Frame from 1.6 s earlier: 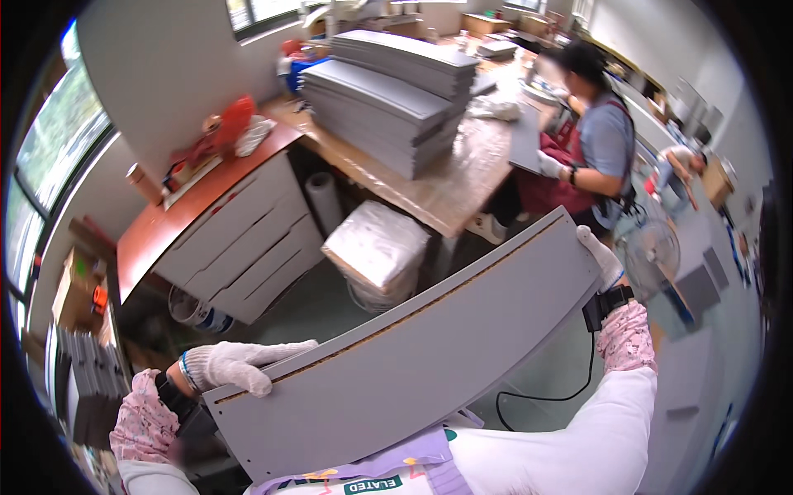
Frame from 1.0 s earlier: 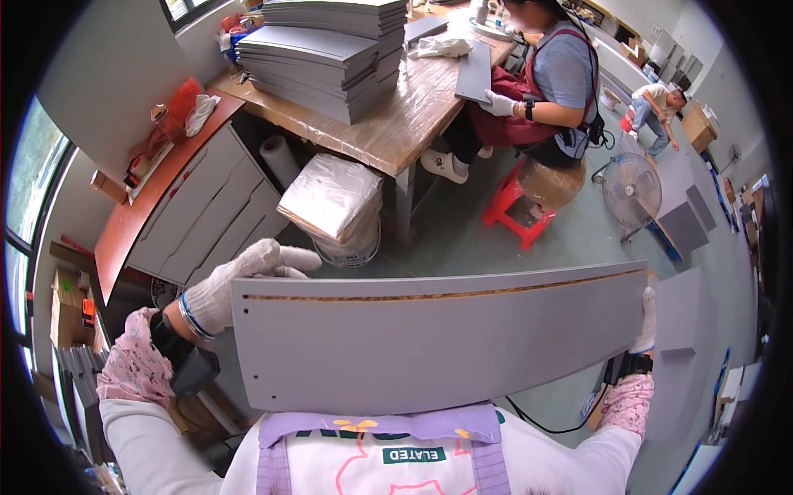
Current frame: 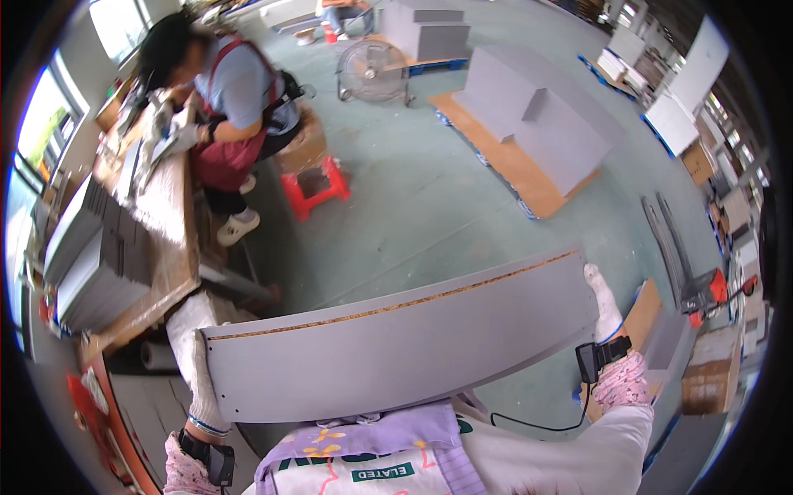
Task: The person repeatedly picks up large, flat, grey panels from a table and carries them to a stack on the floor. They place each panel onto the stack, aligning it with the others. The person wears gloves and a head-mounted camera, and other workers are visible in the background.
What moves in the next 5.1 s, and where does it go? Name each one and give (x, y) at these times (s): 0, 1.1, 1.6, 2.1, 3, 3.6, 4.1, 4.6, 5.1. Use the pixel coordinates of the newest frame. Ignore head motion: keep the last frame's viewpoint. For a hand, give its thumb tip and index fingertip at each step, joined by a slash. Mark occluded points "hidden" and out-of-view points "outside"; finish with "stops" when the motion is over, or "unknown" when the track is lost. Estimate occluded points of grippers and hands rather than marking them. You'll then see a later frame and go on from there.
bundle of long grey grooved panels: (409, 350) (555, 177) (563, 153) (561, 154) (548, 173) (550, 151) stops
left hand: (195, 335)/(229, 331) (493, 97)/(493, 119) (528, 93)/(522, 107) (538, 110)/(534, 119) (526, 118)/(523, 121) (531, 121)/(528, 128) (530, 116)/(528, 124) stops
right hand: (590, 268)/(572, 267) (637, 230)/(626, 232) (622, 200)/(612, 204) (605, 192)/(598, 196) (599, 192)/(591, 201) (594, 187)/(586, 195) (588, 192)/(583, 188) (590, 190)/(583, 190) (592, 187)/(584, 189)

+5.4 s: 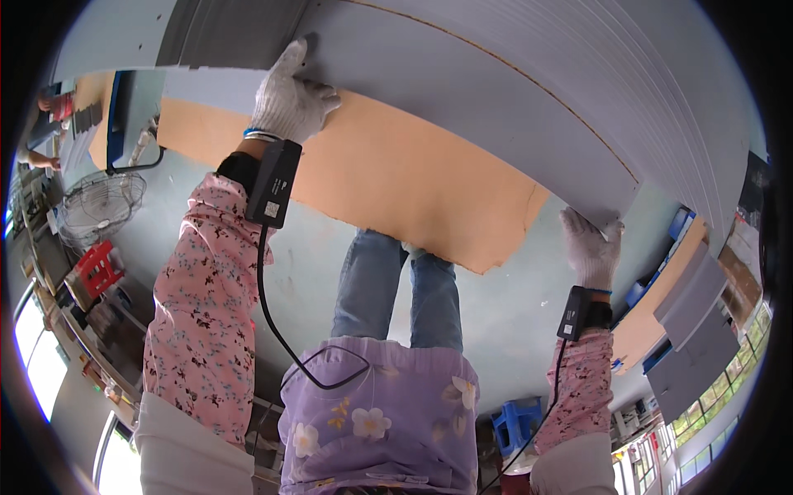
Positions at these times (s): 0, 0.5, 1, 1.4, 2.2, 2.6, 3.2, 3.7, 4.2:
bundle of long grey grooved panels: (481, 99) (487, 95) (476, 100) (480, 115) (472, 110) (475, 102) (482, 95) (482, 95) hidden
left hand: (303, 43)/(317, 55) (299, 48)/(310, 53) (328, 51)/(337, 61) (315, 54)/(330, 57) (444, 75)/(431, 103) (442, 74)/(426, 102) (454, 86)/(433, 131) (436, 156)/(397, 185) (510, 468)/(495, 472)
right hand: (619, 221)/(588, 205) (612, 217)/(585, 207) (634, 227)/(597, 201) (622, 229)/(588, 205) (543, 198)/(535, 195) (559, 214)/(544, 211) (543, 265)/(528, 259) (371, 422)/(362, 417) (312, 445)/(310, 437)

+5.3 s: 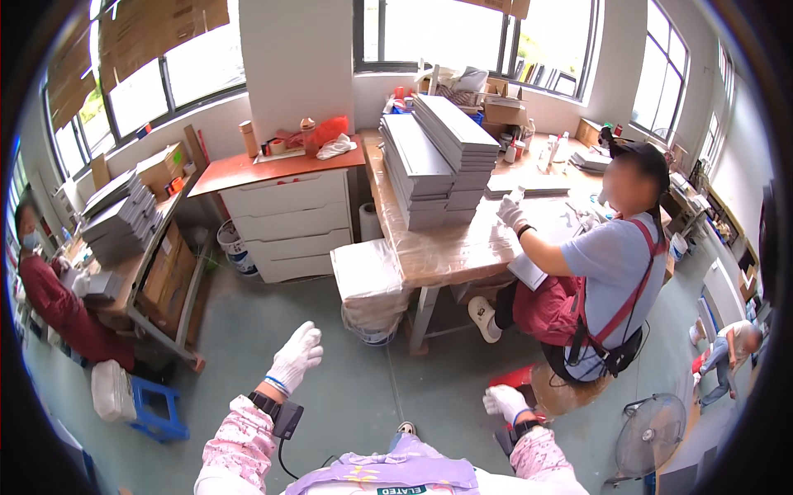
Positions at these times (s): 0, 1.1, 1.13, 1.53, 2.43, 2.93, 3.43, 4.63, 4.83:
bundle of long grey grooved panels: (455, 124) (455, 124) (455, 124) (455, 124) (460, 129) (460, 130) (439, 157) (390, 174) (396, 172)
left hand: (311, 331)/(319, 325) (430, 188)/(427, 170) (430, 187)/(426, 170) (445, 133)/(439, 143) (458, 134)/(454, 153) (452, 144)/(452, 162) (417, 169)/(417, 183) (302, 177)/(312, 185) (302, 175)/(316, 186)
right hand: (490, 392)/(488, 396) (449, 186)/(447, 191) (450, 186)/(448, 191) (513, 153)/(510, 160) (486, 152)/(485, 157) (491, 168)/(484, 165) (458, 162)/(450, 176) (466, 121)/(466, 131) (470, 121)/(476, 139)

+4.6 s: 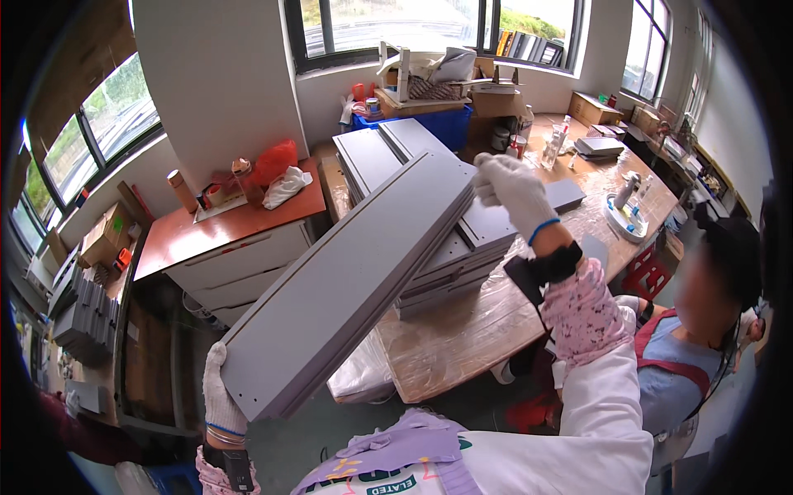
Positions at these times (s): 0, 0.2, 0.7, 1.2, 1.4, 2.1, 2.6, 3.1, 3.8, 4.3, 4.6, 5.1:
bundle of long grey grooved panels: (359, 275) (369, 267) (367, 266) (368, 266) (369, 263) (308, 381) outside hidden hidden hidden hidden hidden
left hand: (219, 344)/(241, 337) (217, 343)/(246, 338) (213, 355)/(247, 351) (225, 370)/(257, 357) (237, 371)/(257, 362) (187, 337)/(206, 340) (269, 412)/(286, 384) outside unknown
right hand: (483, 164)/(481, 180) (478, 146)/(487, 172) (478, 187)/(449, 160) (459, 164)/(455, 167) (451, 145)/(449, 164) (468, 401)/(470, 366) outside unknown

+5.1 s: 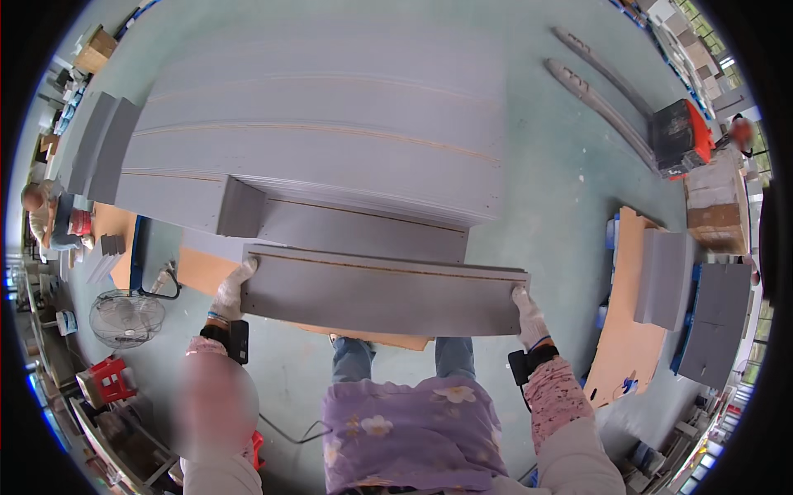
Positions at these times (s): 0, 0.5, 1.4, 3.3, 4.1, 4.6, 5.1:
bundle of long grey grooved panels: (384, 293) (385, 247) (358, 233) (360, 255) (345, 254) stops
left hand: (255, 260)/(262, 254) (277, 201)/(281, 208) (308, 245)/(317, 244) (352, 244)/(368, 250) stops
right hand: (519, 290)/(508, 293) (507, 254)/(498, 257) (512, 247)/(495, 255) (467, 275)/(445, 271) (452, 274)/(448, 278) (455, 256)/(449, 269) (415, 311)/(414, 312)

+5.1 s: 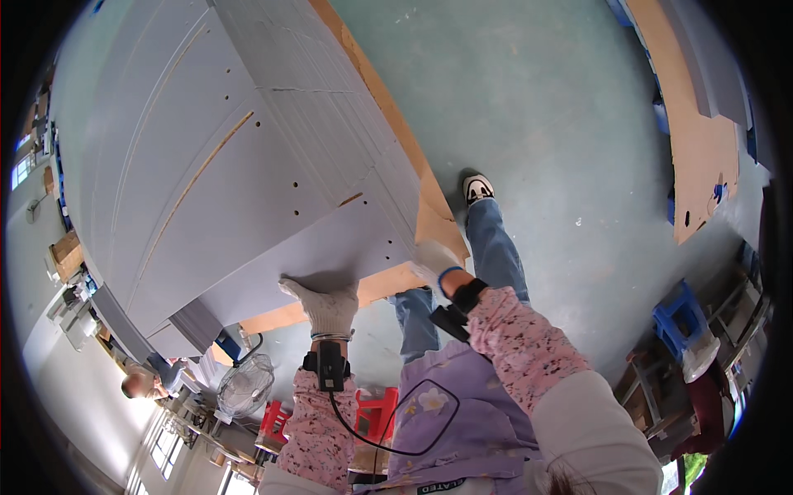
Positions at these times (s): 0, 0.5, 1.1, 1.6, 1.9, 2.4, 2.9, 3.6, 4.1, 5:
bundle of long grey grooved panels: (310, 257) (314, 258) (307, 251) (278, 259) (275, 259) stops
left hand: (278, 278)/(310, 257) (281, 278)/(314, 257) (293, 270)/(323, 247) (240, 292)/(251, 281) (245, 308)/(257, 301) (206, 330)/(210, 306) (216, 331)/(220, 305) (236, 312)/(249, 293) (236, 300)/(263, 278) (393, 412)/(397, 408)
right hand: (413, 265)/(416, 263) (402, 271)/(407, 271) (419, 227)/(428, 244) (429, 211)/(442, 224) (408, 220)/(421, 232) (459, 209)/(472, 224) (498, 217)/(509, 236) (494, 232)/(510, 253) (487, 291)/(499, 317) (518, 208)/(536, 228)

